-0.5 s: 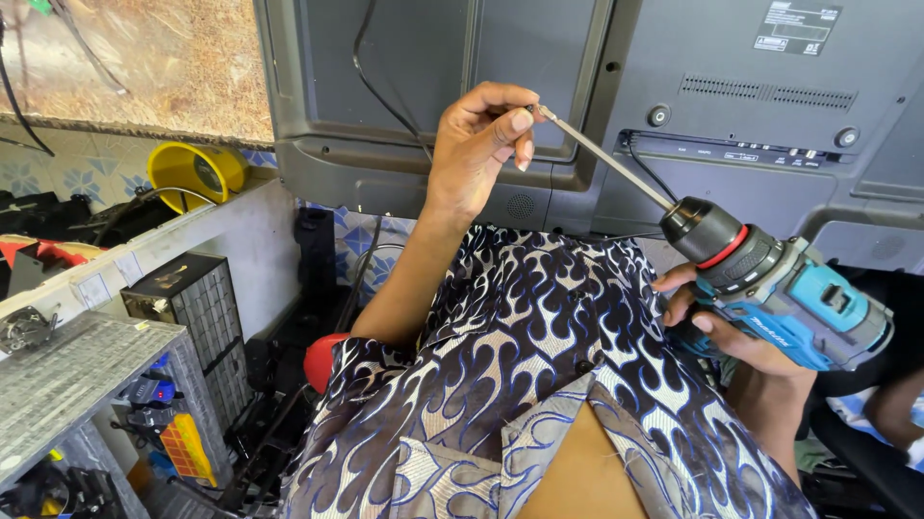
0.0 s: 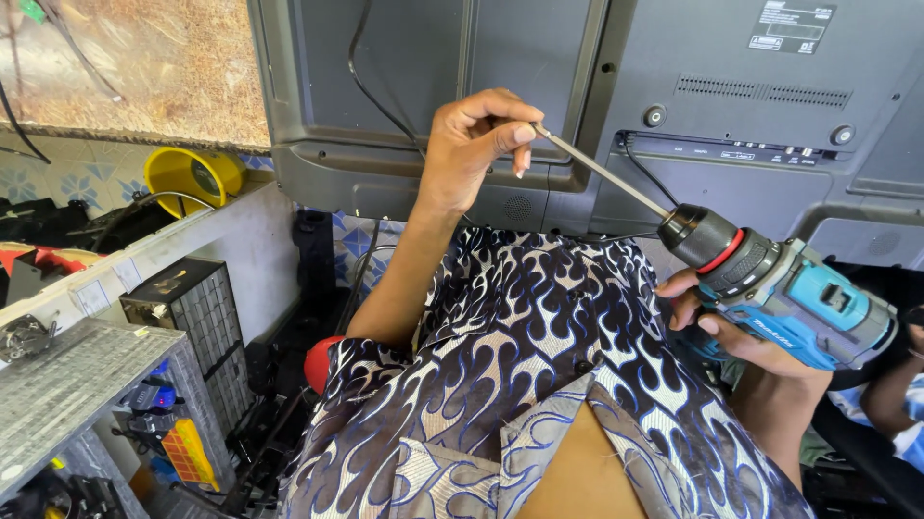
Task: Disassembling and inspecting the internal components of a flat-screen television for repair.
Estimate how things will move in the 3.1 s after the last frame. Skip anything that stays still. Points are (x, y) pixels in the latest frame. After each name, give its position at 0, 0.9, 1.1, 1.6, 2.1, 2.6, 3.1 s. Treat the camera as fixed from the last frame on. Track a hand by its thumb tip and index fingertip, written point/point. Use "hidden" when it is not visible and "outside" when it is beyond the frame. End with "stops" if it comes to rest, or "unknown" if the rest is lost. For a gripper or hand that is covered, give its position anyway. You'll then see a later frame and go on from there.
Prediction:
teal Makita cordless drill: (787, 298) (859, 172) (839, 156) (826, 137) (806, 149) (802, 147) (848, 148)
small metal screw: (533, 125) (622, 92) (621, 99) (621, 88) hidden hidden hidden
left hand: (524, 129)/(532, 114) (637, 175)/(578, 93) (637, 175)/(580, 94) (640, 178)/(583, 96) (640, 179)/(581, 96) (641, 179)/(583, 97) (635, 167)/(585, 94)
right hand: (708, 317)/(699, 251) (818, 265)/(798, 239) (811, 244)/(787, 195) (785, 226)/(769, 180) (767, 239)/(784, 212) (764, 235)/(782, 210) (804, 252)/(799, 184)

